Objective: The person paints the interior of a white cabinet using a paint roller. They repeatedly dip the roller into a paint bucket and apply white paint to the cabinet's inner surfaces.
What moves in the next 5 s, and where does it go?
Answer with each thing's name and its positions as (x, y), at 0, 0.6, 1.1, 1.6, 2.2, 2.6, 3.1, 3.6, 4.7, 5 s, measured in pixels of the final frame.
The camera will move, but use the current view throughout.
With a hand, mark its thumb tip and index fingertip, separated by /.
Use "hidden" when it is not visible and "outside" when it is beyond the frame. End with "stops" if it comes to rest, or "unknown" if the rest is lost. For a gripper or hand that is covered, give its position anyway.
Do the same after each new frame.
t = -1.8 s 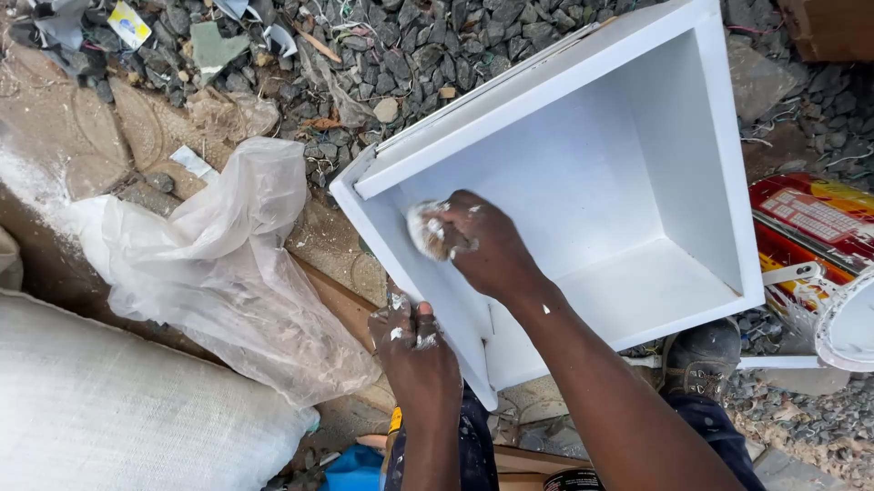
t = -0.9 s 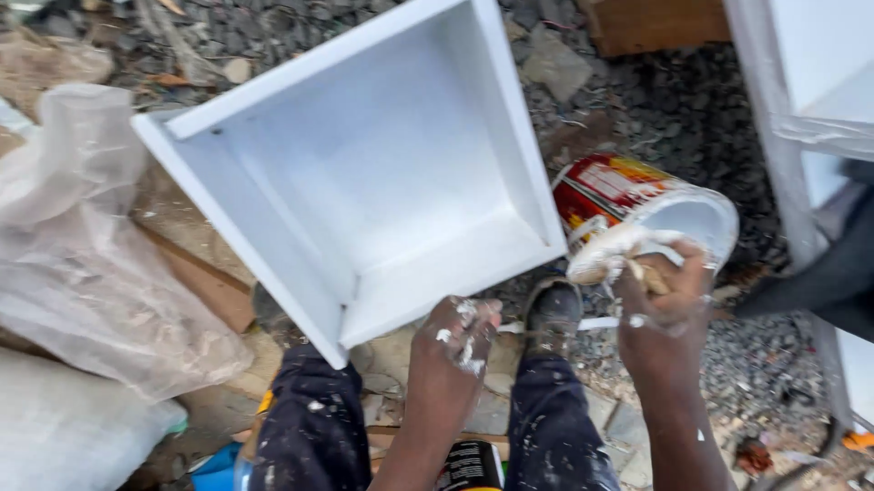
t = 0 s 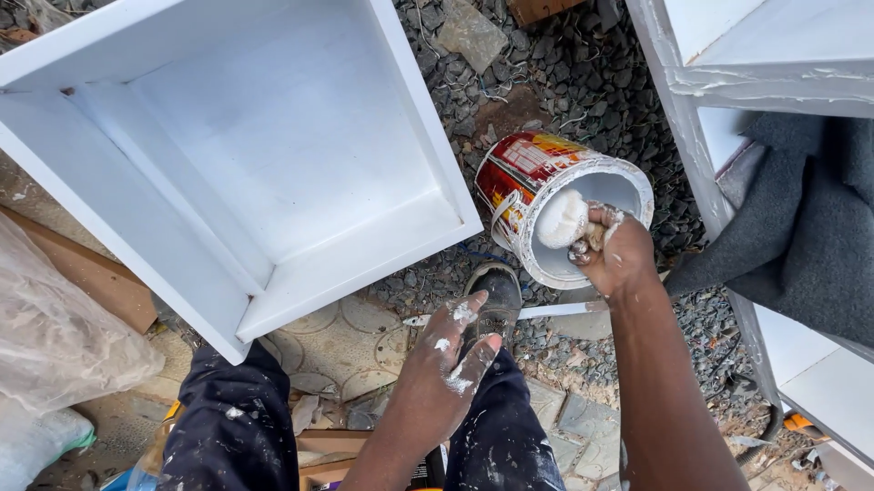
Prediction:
round paint-soaked sponge pad: (563, 220) (390, 200) (111, 98) (132, 130) (219, 202) (144, 98) (233, 220) (200, 215) (500, 253) (561, 210)
white wooden cabinet drawer: (253, 157) (253, 157) (275, 137) (281, 128) (254, 117) (257, 100) (267, 116) (261, 118) (243, 140) (243, 140)
left hand: (491, 338)/(482, 291) (249, 263)/(244, 235) (130, 249)/(85, 218) (155, 250)/(107, 211) (111, 223)/(45, 196) (109, 221)/(89, 191) (126, 237)/(161, 220) (75, 234)/(73, 225) (409, 304)/(409, 255) (471, 319)/(465, 281)
right hand: (593, 220)/(586, 206) (411, 203)/(423, 175) (147, 137)/(124, 129) (149, 152)/(130, 143) (261, 211)/(221, 191) (173, 90)/(163, 83) (232, 209)/(241, 223) (203, 223)/(210, 235) (508, 252)/(562, 213) (564, 209)/(569, 215)

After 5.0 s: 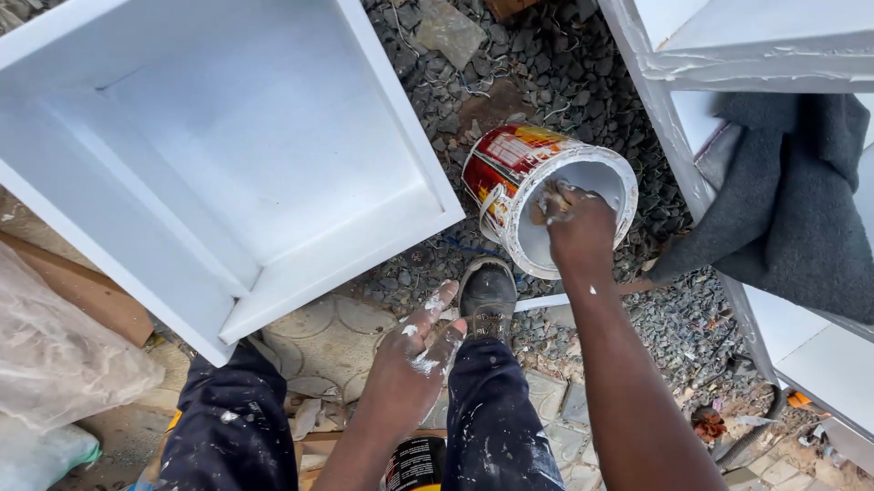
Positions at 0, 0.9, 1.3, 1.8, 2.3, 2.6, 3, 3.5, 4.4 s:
round paint-soaked sponge pad: (549, 205) (552, 240) (247, 234) (237, 276) (172, 201) (217, 252) (128, 129) (192, 175) (93, 102)
white wooden cabinet drawer: (225, 150) (225, 150) (261, 149) (296, 128) (292, 134) (282, 132) (273, 144) (266, 129) (266, 125)
left hand: (461, 320)/(454, 282) (363, 311)/(366, 282) (155, 325)/(146, 319) (219, 305)/(220, 310) (198, 314)/(202, 313) (192, 316)/(195, 315) (158, 338)/(173, 309) (101, 257)/(106, 244) (93, 237)/(93, 235)
right hand: (552, 203)/(557, 209) (571, 224)/(558, 215) (259, 247)/(268, 227) (259, 279)/(268, 284) (200, 216)/(183, 210) (243, 275)/(244, 268) (130, 111)/(136, 123) (206, 160)/(193, 173) (135, 110)/(130, 116)

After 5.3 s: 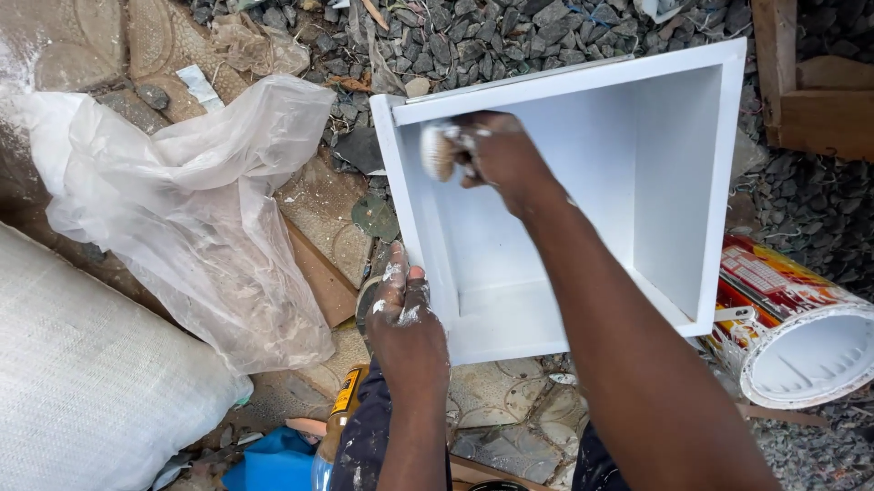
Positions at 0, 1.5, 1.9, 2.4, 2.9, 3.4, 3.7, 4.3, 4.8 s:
round paint-soaked sponge pad: (437, 151) (475, 332) (454, 283) (454, 311) (474, 352) (476, 337) (462, 317) (461, 244) (474, 290)
left hand: (414, 277)/(401, 250) (428, 352)/(429, 326) (431, 316)/(422, 314) (434, 321)/(425, 319) (434, 319)/(427, 318) (435, 318)/(426, 316) (437, 330)/(431, 321) (434, 327)/(427, 317) (434, 345)/(429, 329)
right hand: (468, 140)/(453, 148) (470, 318)/(474, 323) (472, 258)/(466, 263) (465, 317)/(472, 330) (466, 342)/(456, 355) (466, 323)/(458, 323) (479, 326)/(475, 331) (475, 239)/(467, 230) (476, 301)/(476, 286)

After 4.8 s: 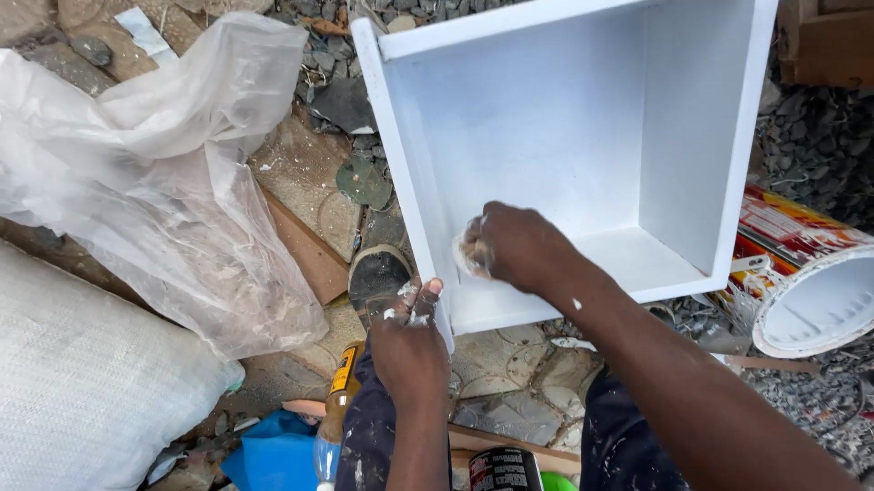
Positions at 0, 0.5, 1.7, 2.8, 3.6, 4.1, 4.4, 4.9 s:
round paint-soaked sponge pad: (471, 251) (451, 212) (770, 266) (781, 321) (499, 250) (477, 251) (469, 250) (476, 252)
white wooden cabinet drawer: (557, 153) (557, 156) (522, 168) (522, 168) (554, 156) (565, 168) (573, 160) (571, 162)
left hand: (431, 313)/(424, 296) (436, 285)/(429, 289) (812, 451)/(781, 390) (692, 424)/(661, 398) (428, 324)/(425, 314) (438, 313)/(429, 308) (420, 323)/(427, 316) (443, 312)/(434, 308)
right hand: (474, 262)/(472, 246) (442, 194)/(444, 223) (782, 277)/(776, 252) (801, 289)/(791, 310) (514, 245)/(494, 238) (488, 257)/(486, 263) (487, 257)/(461, 260) (480, 258)/(473, 257)

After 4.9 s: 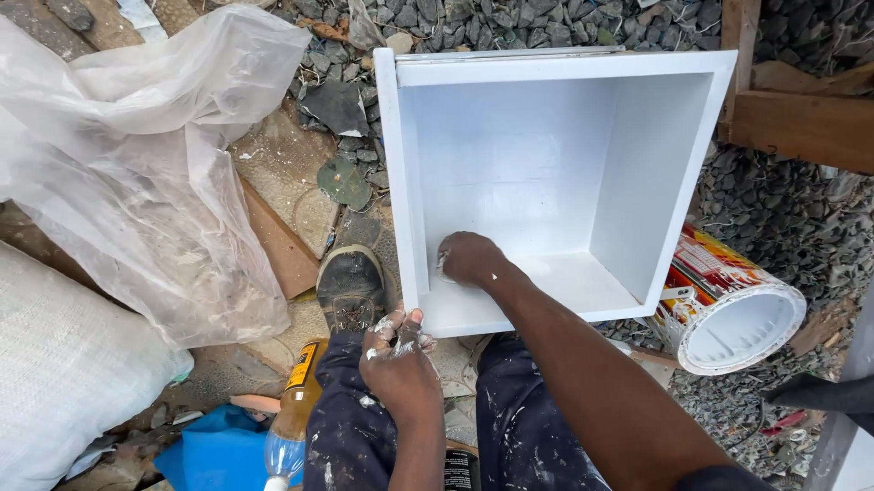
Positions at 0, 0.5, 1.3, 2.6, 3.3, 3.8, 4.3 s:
round paint-soaked sponge pad: (445, 262) (474, 250) hidden (455, 394) (453, 375) (499, 277) (414, 337)
white wooden cabinet drawer: (539, 191) (542, 186) (530, 191) (530, 182) (521, 189) stops
left hand: (413, 316)/(405, 312) (397, 323)/(399, 310) (396, 329)/(401, 318) (418, 302)/(400, 300) (394, 310)/(367, 295) (400, 309)/(396, 305) (405, 309)/(401, 307)
right hand: (449, 268)/(442, 267) (484, 242)/(465, 237) (495, 259)/(487, 258) (455, 394)/(456, 379) (454, 416)/(449, 396) (506, 290)/(511, 293) (425, 332)/(430, 328)

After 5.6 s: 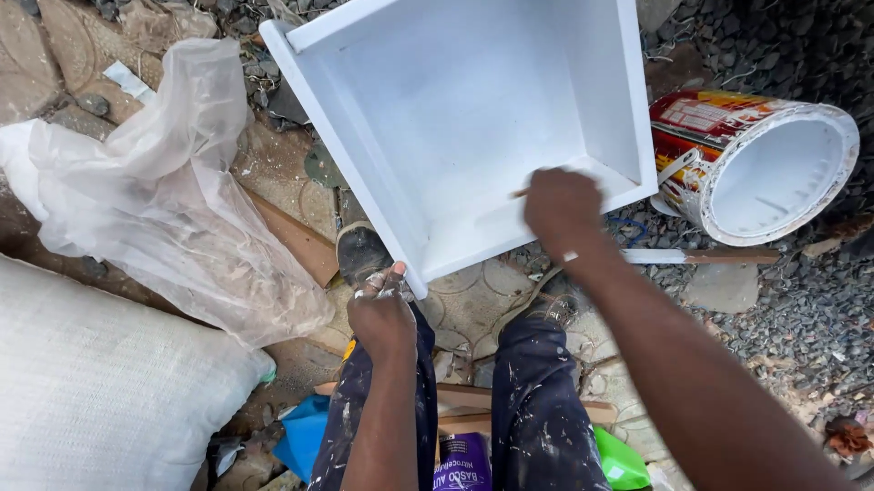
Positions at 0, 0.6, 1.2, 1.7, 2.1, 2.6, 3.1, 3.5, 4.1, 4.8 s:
round paint-soaked sponge pad: (524, 194) (522, 246) (474, 276) (664, 199) (453, 279) (420, 322) (557, 272) (745, 207) (731, 156) (754, 199)
left hand: (401, 269)/(398, 274) (402, 258)/(421, 286) (398, 267)/(421, 285) (393, 257)/(419, 273) (309, 297)/(331, 287) (290, 338)/(325, 311) (468, 295)/(481, 304) (624, 292)/(583, 284) (656, 285)/(645, 289) (592, 265)/(601, 275)
right hand: (541, 198)/(544, 207) (520, 253)/(530, 231) (498, 286)/(489, 270) (678, 209)/(673, 198) (473, 303)/(496, 306) (412, 310)/(410, 281) (574, 286)/(614, 250) (779, 205)/(773, 191) (754, 156)/(742, 136) (784, 174)/(773, 178)

